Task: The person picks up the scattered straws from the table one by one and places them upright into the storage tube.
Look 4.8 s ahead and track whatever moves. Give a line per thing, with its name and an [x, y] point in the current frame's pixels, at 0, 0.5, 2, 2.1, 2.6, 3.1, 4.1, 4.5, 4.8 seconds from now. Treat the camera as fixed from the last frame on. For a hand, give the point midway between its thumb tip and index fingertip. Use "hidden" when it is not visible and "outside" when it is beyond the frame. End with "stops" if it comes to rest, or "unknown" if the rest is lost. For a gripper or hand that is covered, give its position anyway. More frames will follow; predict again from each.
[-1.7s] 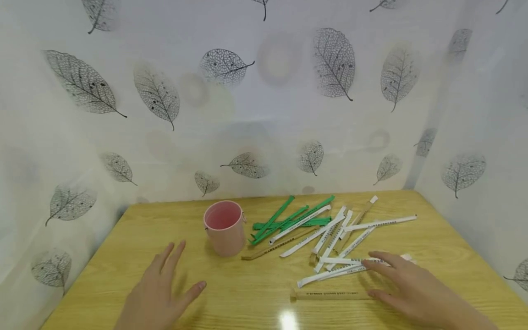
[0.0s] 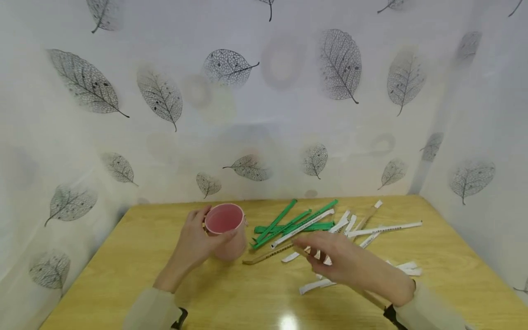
brown paper-wrapped straw: [343, 278] [306, 231] [240, 201] [239, 203] [240, 212] [237, 209] [219, 208] stops
green paper-wrapped straw: [282, 229] [282, 229] [282, 229] [282, 229] [282, 229] [282, 229] [282, 229] [282, 229] [259, 239]
right hand: [301, 255] [296, 203] [236, 169] [236, 173] [234, 194] [231, 187] [262, 219] [262, 248] [260, 250]

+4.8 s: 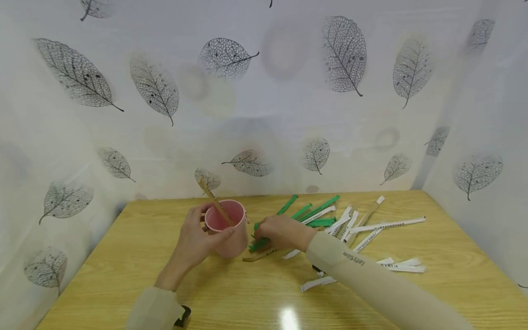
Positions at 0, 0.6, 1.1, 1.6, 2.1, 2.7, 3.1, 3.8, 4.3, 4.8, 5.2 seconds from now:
green paper-wrapped straw: [259, 243] [263, 209] [273, 192] [252, 172] [238, 177] [237, 196] [236, 201] [215, 195] stops
green paper-wrapped straw: [283, 211] [283, 211] [283, 211] [283, 211] [283, 211] [283, 211] [283, 211] [283, 211] [263, 228] [261, 221] [263, 184]
right hand: [261, 247] [259, 211] [254, 177] [248, 145] [236, 150] [233, 172] [230, 181] [244, 191] [259, 236] [261, 224] [253, 182]

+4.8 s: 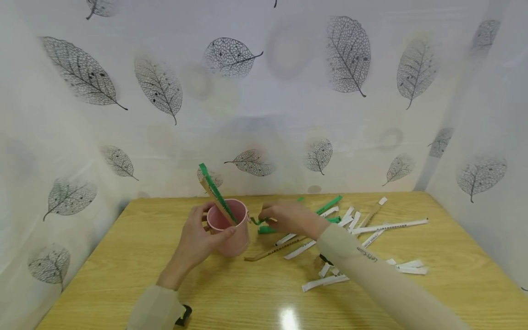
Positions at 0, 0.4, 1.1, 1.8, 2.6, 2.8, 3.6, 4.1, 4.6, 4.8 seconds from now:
green paper-wrapped straw: [263, 221] [267, 184] [244, 173] [236, 198] [224, 197] stops
brown paper-wrapped straw: [283, 247] [283, 247] [283, 247] [283, 247] [283, 247] [283, 247] [248, 254] [278, 180] [246, 165] [243, 165]
right hand: [263, 224] [256, 182] [244, 147] [228, 173] [248, 192] [263, 221] [256, 250] [268, 162] [248, 141] [245, 143]

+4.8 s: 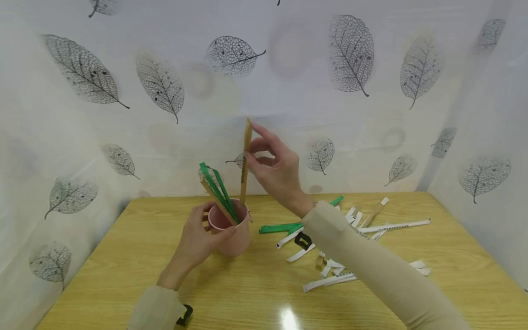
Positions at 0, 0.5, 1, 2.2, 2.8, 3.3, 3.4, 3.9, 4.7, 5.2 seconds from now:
brown paper-wrapped straw: [245, 164] [244, 188] [245, 196] [227, 195] stops
white paper-wrapped straw: [300, 253] [300, 253] [300, 253] [298, 256] [310, 219] [282, 165] [274, 167] [252, 174] [243, 195] hidden
right hand: [247, 142] [242, 168] [242, 179] [296, 260] [287, 217] [291, 145] [286, 140] [258, 146] [239, 173] [257, 210]

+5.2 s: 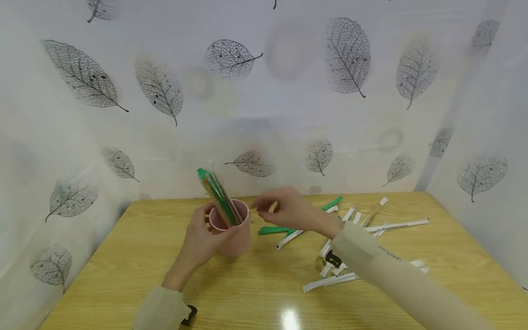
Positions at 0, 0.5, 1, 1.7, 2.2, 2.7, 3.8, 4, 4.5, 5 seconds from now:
white paper-wrapped straw: [346, 277] [346, 277] [306, 290] [296, 275] [304, 232] [293, 205] [243, 182] [243, 187] [242, 197] [241, 202]
right hand: [256, 211] [312, 278] [317, 285] [306, 271] [295, 225] [285, 180] [242, 155] [242, 160] [237, 175] [236, 182]

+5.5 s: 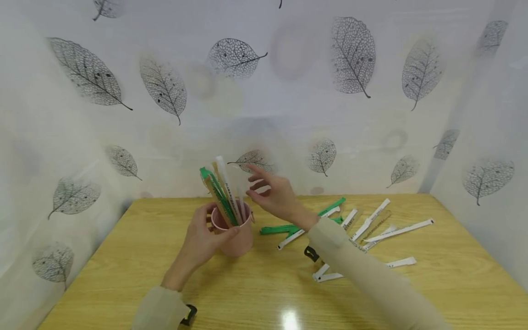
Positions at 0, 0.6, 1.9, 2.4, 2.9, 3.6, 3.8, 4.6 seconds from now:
white paper-wrapped straw: [292, 237] [292, 237] hidden [268, 201] [278, 185] [248, 174] [246, 182] [245, 200]
right hand: [247, 180] [280, 221] [274, 244] [273, 203] [275, 164] [252, 145] [246, 152] [243, 179]

